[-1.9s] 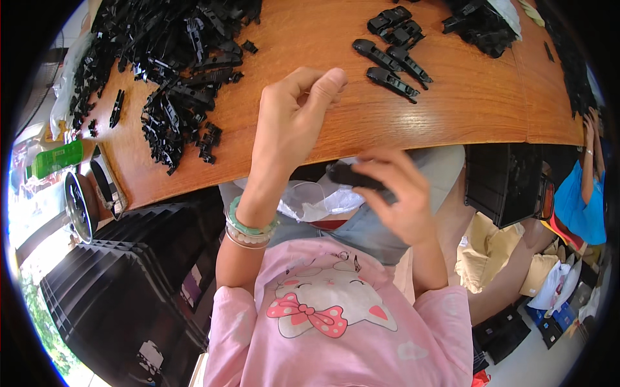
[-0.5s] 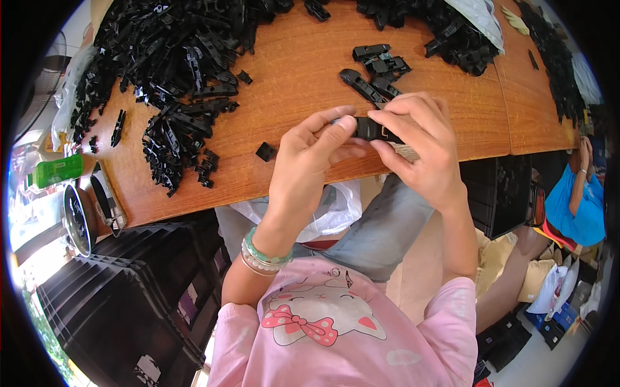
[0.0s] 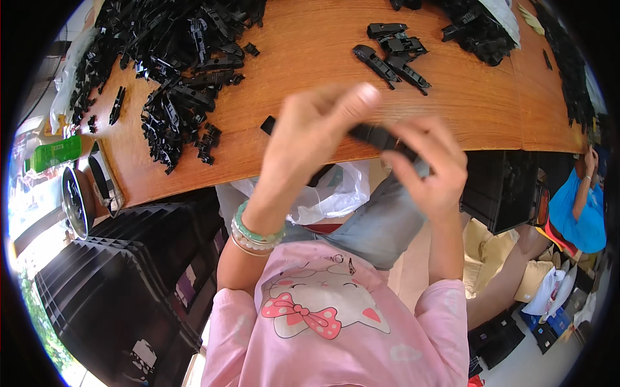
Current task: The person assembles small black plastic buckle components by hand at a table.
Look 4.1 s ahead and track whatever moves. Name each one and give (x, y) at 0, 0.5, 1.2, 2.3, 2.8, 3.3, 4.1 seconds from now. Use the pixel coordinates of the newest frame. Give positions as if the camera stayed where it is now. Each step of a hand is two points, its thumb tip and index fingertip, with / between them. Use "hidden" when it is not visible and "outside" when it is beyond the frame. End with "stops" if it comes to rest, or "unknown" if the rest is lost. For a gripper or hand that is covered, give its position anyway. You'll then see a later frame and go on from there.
black buckle lever: (376, 65) (387, 77) (362, 96) (350, 116) (357, 128) hidden hidden
black buckle lever: (409, 74) (409, 74) (409, 74) (409, 74) (409, 74) (409, 74) (368, 93)
black buckle base frame: hidden hidden (396, 98) (396, 131) (381, 131) hidden hidden
black buckle base frame: hidden hidden (408, 47) (408, 47) (408, 47) (408, 47) (411, 95)
left hand: (363, 85)/(365, 104) (364, 75)/(375, 60) (342, 84)/(348, 76) (382, 129)/(380, 129) (336, 89)/(366, 135) (352, 71)/(343, 71) (368, 106)/(359, 86)
right hand: (380, 157)/(381, 131) (415, 50)/(411, 41) (390, 107)/(388, 80) (375, 132)/(375, 102) (362, 140)/(373, 113) (376, 162)/(372, 152) (409, 105)/(407, 80)

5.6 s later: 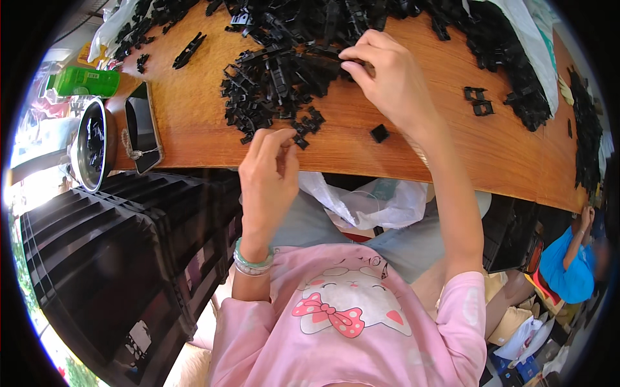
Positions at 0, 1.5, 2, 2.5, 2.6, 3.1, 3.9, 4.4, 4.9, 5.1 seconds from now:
black buckle lever: (327, 58) (408, 147) (399, 146) (392, 165) (388, 167) (390, 161) (431, 140) (457, 126) stops
small black clip: (288, 142) (380, 148) (380, 151) (379, 167) (375, 170) hidden hidden hidden hidden hidden
black buckle lever: hidden (340, 57) (340, 57) (340, 57) (340, 57) (340, 57) (408, 71) (417, 141) (400, 149) (397, 146)
small black clip: hidden (298, 130) (298, 130) (298, 130) (298, 130) (298, 130) (303, 143) (320, 145) (372, 143) (372, 143)
left hand: (290, 148)/(291, 135) (377, 157)/(382, 139) (378, 161)/(382, 145) (376, 171)/(383, 165) (377, 174)/(385, 176) (367, 175)/(361, 168) (311, 155)/(299, 139) (327, 157)/(320, 143) (374, 156)/(371, 135) (374, 157)/(374, 137)
right hand: (351, 67)/(349, 60) (408, 164)/(409, 137) (406, 167)/(404, 142) (392, 184)/(388, 151) (390, 186)/(385, 152) (409, 175)/(403, 145) (401, 79)/(401, 73) (411, 146)/(417, 127) (401, 161)/(402, 136) (403, 163)/(401, 135)

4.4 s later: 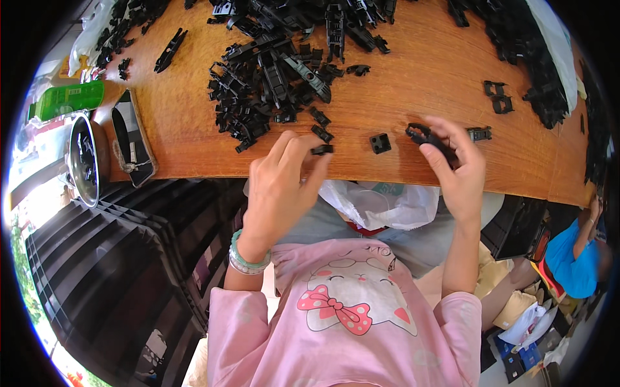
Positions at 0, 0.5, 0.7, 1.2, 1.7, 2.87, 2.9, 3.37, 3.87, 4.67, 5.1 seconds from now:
black buckle lever: (431, 141) (412, 152) (409, 149) (402, 144) (414, 149) hidden hidden (453, 131) stops
small black clip: (323, 149) (381, 145) (382, 145) (381, 142) (386, 145) hidden hidden hidden hidden hidden hidden
black buckle lever: (335, 33) (335, 33) (335, 33) (335, 33) (335, 33) (335, 33) (335, 33) (396, 56) (424, 138) (404, 131) (401, 179)
small black clip: (322, 134) (322, 134) (322, 134) (322, 134) (322, 134) hidden hidden (360, 140) (383, 129) (377, 129) (377, 184)
left hand: (332, 160)/(322, 146) (383, 157)/(379, 135) (383, 159)/(383, 137) (382, 155)/(383, 136) (377, 151)/(373, 135) (331, 130)/(307, 138) (330, 130)/(307, 137) (363, 145)/(351, 133) (381, 140)/(381, 120) (374, 146)/(378, 125) (376, 185)/(382, 187)
right hand: (424, 146)/(431, 124) (413, 163)/(415, 137) (415, 165)/(414, 136) (413, 159)/(414, 141) (420, 164)/(418, 137) (401, 85)/(392, 64) (384, 69)/(372, 50) (394, 80)/(393, 63) (420, 147)/(424, 119) (411, 150)/(410, 128) (407, 182)/(398, 152)

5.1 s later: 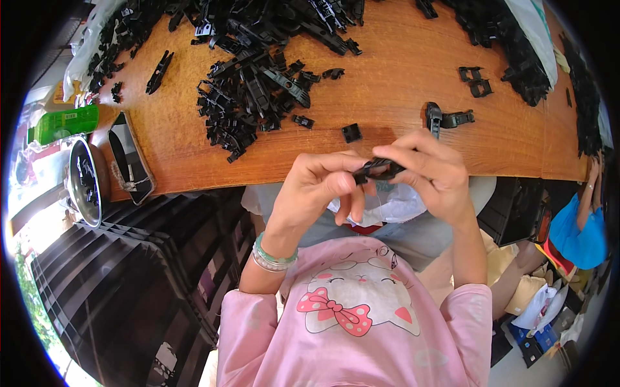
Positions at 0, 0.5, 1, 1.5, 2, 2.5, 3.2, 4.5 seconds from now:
black buckle lever: (385, 169) (385, 154) (419, 88) stops
black buckle lever: (287, 85) (287, 85) (293, 82) (429, 103) (388, 141) (376, 143) (375, 179) hidden
small black clip: (302, 121) (302, 121) (301, 131) (354, 132) (352, 140) (356, 141) (361, 178) hidden
left hand: (362, 178)/(370, 181) (350, 161)/(342, 160) (307, 136)/(290, 136) (352, 141)/(348, 128) (352, 150)/(351, 130) (355, 152)/(356, 135) (361, 185)/(364, 187) (312, 146)/(302, 144)
right hand: (394, 173)/(380, 145) (398, 171)/(389, 145) (284, 86)/(296, 74) (429, 117)/(429, 88) (392, 153)/(391, 129) (390, 154)/(386, 131) (389, 184)/(375, 160) (332, 9)/(346, 10)

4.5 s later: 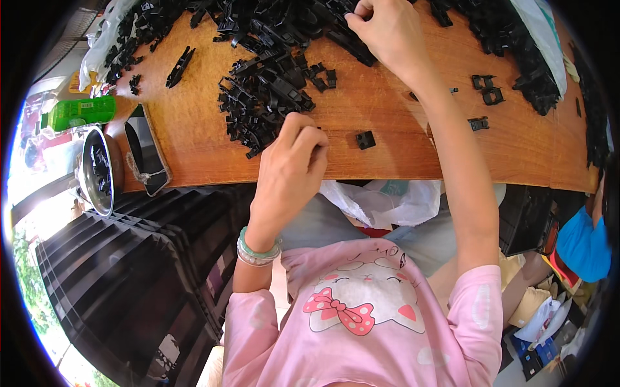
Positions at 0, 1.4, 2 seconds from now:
black buckle lever: (349, 14) (392, 143) (392, 149)
left hand: (328, 147)/(319, 145) (366, 155)/(370, 136) (366, 156)/(371, 138)
right hand: (350, 15)/(364, 17) (400, 156)/(397, 129) (403, 163)/(399, 136)

